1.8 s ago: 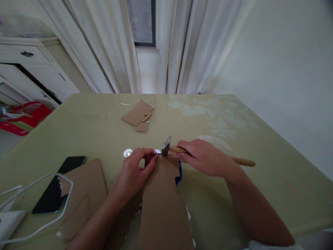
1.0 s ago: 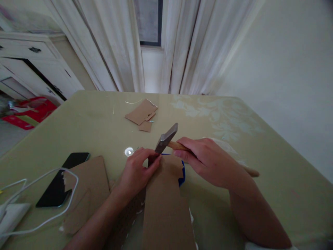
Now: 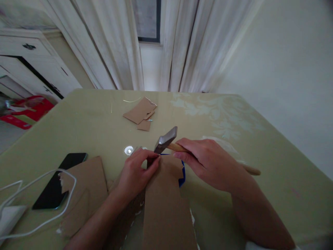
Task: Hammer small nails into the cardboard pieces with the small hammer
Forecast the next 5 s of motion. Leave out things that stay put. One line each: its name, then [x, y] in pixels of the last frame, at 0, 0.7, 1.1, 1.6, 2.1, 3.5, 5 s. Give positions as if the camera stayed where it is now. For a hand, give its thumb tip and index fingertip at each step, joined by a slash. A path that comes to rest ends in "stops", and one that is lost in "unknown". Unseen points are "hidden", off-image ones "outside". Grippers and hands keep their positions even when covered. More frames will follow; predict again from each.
small hammer with wooden handle: [179, 148] [178, 152] [177, 151] [179, 150] [176, 152] [175, 155] [186, 148]
left hand: [157, 158]/[157, 160] [157, 158]/[157, 156] [159, 159]/[157, 156] [158, 159]/[157, 155] [160, 161]/[157, 148] [159, 160]/[156, 148] [139, 155]/[140, 156]
right hand: [175, 153]/[181, 157] [174, 155]/[180, 159] [174, 155]/[181, 160] [174, 155]/[180, 159] [172, 157]/[178, 161] [170, 160]/[176, 162] [185, 151]/[188, 153]

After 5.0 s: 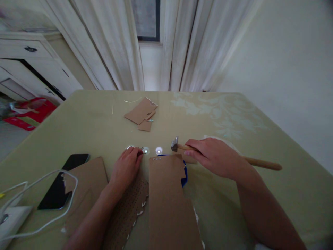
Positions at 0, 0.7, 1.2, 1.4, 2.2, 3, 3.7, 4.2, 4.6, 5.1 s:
small metal nail: hidden hidden [143, 150] [156, 150] [166, 155] stops
left hand: [141, 155]/[142, 156] [137, 161]/[144, 160] [141, 148]/[144, 149] [151, 144]/[151, 143] [159, 152]/[163, 155] [159, 153]/[164, 156] [161, 155]/[165, 156] stops
right hand: [187, 151]/[189, 153] [189, 150]/[191, 152] [190, 151]/[193, 153] [191, 151]/[193, 153] [190, 152]/[191, 153] [188, 156]/[192, 157] [187, 156]/[191, 157] [190, 152]/[195, 158] [182, 154]/[186, 158] [182, 153]/[186, 158]

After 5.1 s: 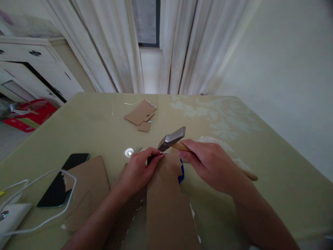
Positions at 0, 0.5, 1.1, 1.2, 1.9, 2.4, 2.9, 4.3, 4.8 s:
small hammer with wooden handle: [183, 147] [178, 152] [179, 153] [178, 152] [180, 152] [177, 155] [178, 154] [177, 152] [178, 151]
left hand: [161, 155]/[161, 157] [160, 156]/[161, 157] [160, 156]/[161, 158] [160, 156]/[161, 158] [160, 157]/[162, 157] [160, 157]/[162, 158] [161, 157]/[163, 158] [168, 164]/[164, 157] [168, 164]/[164, 156]
right hand: [178, 151]/[182, 156] [178, 154]/[182, 159] [178, 156]/[181, 160] [178, 156]/[181, 159] [181, 155]/[182, 160] [179, 158]/[180, 162] [179, 158]/[181, 163] [175, 155]/[179, 160] [174, 155]/[178, 159]

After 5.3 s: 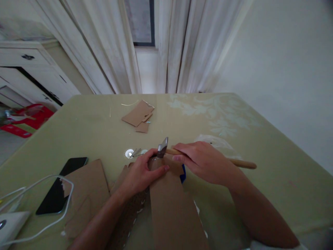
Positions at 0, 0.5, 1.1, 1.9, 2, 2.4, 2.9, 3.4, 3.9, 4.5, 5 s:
small hammer with wooden handle: [177, 153] [174, 153] [186, 144] [185, 145] [185, 145] [185, 145] [188, 145] [188, 146] stops
small metal nail: hidden hidden hidden hidden hidden [150, 149] [160, 146] [163, 152] [165, 153] stops
left hand: [167, 165]/[163, 155] [168, 166]/[163, 149] [145, 146]/[145, 143] [142, 156]/[143, 158] [143, 156]/[144, 158] [149, 150]/[150, 146] [161, 145]/[160, 146] [163, 150]/[161, 151] [162, 150]/[163, 153] [163, 153]/[165, 155] [162, 153]/[164, 155]
right hand: [174, 156]/[178, 159] [168, 159]/[172, 160] [182, 148]/[184, 150] [181, 148]/[184, 150] [182, 148]/[184, 149] [181, 148]/[185, 150] [184, 148]/[189, 152] stops

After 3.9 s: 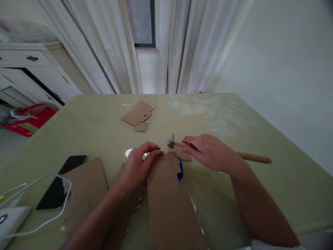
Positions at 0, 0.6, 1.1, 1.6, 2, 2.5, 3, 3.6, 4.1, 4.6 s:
left hand: [160, 149]/[160, 152] [161, 151]/[163, 154] [160, 152]/[162, 154] [161, 153]/[162, 155] [162, 152]/[163, 154] [164, 156]/[166, 157] stops

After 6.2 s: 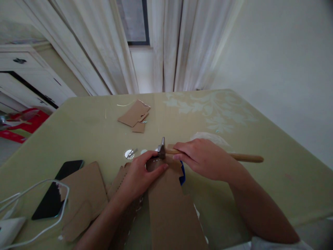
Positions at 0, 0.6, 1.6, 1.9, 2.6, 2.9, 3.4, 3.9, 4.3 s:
small hammer with wooden handle: [176, 152] [176, 153] [167, 155] [170, 155] [178, 151] [180, 142] [173, 139] [172, 141] [171, 141]
left hand: [166, 163]/[163, 157] [165, 163]/[163, 156] [166, 162]/[160, 147] [166, 162]/[161, 148] [166, 163]/[163, 152] [165, 163]/[164, 155] [167, 169]/[166, 157] [156, 161]/[156, 149] [131, 148]/[130, 148]
right hand: [176, 154]/[179, 156] [175, 154]/[179, 157] [164, 160]/[168, 160] [167, 159]/[170, 159] [176, 154]/[182, 156] [176, 144]/[179, 146] [169, 140]/[171, 142] [169, 142]/[171, 143] [168, 143]/[170, 142]

